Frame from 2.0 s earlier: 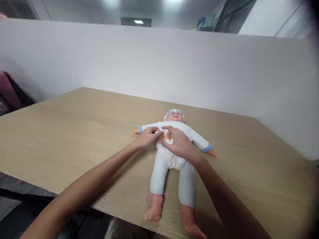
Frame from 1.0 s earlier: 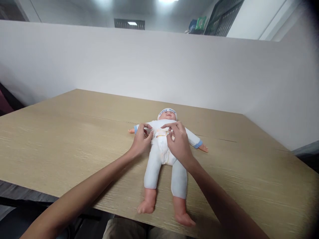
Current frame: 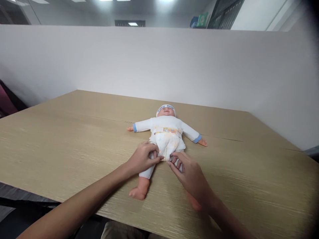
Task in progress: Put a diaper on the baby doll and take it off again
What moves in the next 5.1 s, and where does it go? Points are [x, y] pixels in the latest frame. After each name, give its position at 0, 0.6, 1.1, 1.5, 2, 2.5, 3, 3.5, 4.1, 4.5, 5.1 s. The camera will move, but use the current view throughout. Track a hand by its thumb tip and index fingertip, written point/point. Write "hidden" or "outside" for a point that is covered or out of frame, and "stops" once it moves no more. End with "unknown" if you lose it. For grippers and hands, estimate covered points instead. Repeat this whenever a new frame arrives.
left hand: [165, 157]/[155, 158] [163, 157]/[159, 156] [162, 156]/[157, 151] [162, 156]/[155, 147] [163, 152]/[160, 153] [161, 151]/[159, 150] [159, 146]/[159, 148] [157, 142]/[155, 148] [150, 145]/[152, 144] [150, 129]/[149, 119] [152, 128]/[149, 125]
right hand: [171, 161]/[170, 158] [172, 163]/[170, 158] [173, 159]/[176, 158] [174, 158]/[174, 157] [171, 161]/[174, 156] [175, 155]/[178, 156] [172, 156]/[173, 160] [173, 154]/[177, 161] [188, 158]/[187, 156] [187, 135]/[189, 126] [185, 134]/[186, 131]

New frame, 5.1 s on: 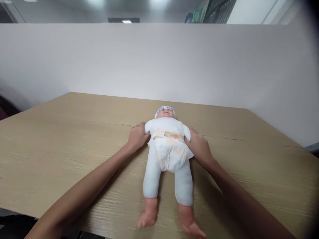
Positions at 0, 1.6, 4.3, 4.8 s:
baby doll in white outfit: [168, 139] outside outside outside
white disposable diaper: [169, 151] outside hidden outside
right hand: [185, 136]/[186, 132] outside unknown

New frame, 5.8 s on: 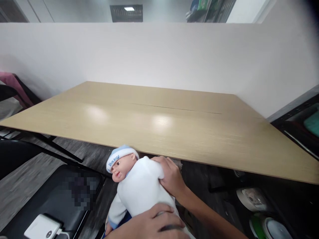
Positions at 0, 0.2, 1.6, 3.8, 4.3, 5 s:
baby doll in white outfit: [149, 206] [169, 209] [170, 124] [165, 102] stops
black smartphone: [83, 192] [83, 192] [83, 192] [83, 192] [80, 188] [78, 185]
left hand: outside [144, 199]/[139, 183] [148, 120]/[146, 117] unknown
right hand: [160, 170]/[153, 162] [179, 162]/[177, 151] [188, 125]/[190, 122] [183, 191]/[177, 195] [173, 193]/[168, 200] [169, 195]/[165, 204]

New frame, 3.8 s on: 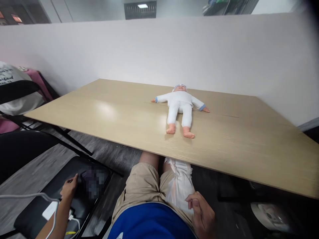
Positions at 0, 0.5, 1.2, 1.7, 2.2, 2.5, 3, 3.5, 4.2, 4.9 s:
black smartphone: [94, 183] [91, 183] [90, 180] [91, 175] [97, 172] [99, 171] [101, 169] [102, 168] [102, 168] [100, 170]
right hand: [195, 199]/[187, 202] [184, 200]/[178, 206] [179, 201]/[173, 209] [177, 200]/[172, 209] [172, 199]/[167, 208] [169, 198]/[165, 208] stops

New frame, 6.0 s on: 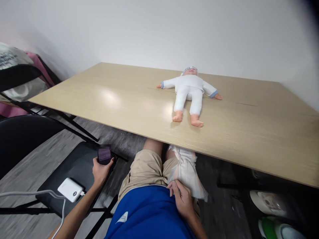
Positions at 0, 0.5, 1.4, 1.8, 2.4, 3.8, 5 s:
black smartphone: [104, 155] [101, 158] [99, 159] [99, 159] [99, 159] [99, 162] [103, 165]
left hand: [113, 158]/[101, 157] [109, 160]/[97, 160] [103, 159]/[94, 162] [104, 158]/[94, 162] [103, 158]/[94, 162] [99, 161]/[94, 165] unknown
right hand: [173, 181]/[168, 190] [173, 181]/[169, 190] [173, 181]/[169, 189] [173, 181]/[169, 189] [174, 181]/[169, 189] [205, 184]/[198, 188] [188, 170]/[185, 170]

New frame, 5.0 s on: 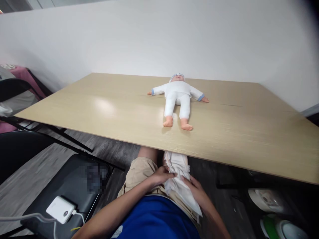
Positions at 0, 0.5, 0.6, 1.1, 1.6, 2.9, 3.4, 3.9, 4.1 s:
baby doll in white outfit: [178, 92] [178, 92] [178, 92] [178, 92] [178, 92] [180, 88] [177, 85] stops
white disposable diaper: [178, 178] [187, 194] [184, 185] [175, 162] [173, 155] [175, 142] [174, 127] [173, 117] [174, 118]
right hand: [182, 175]/[180, 175] [197, 207]/[197, 185] [193, 192]/[194, 175] [185, 172]/[193, 162] [167, 142]/[169, 129] [168, 132]/[169, 120] unknown

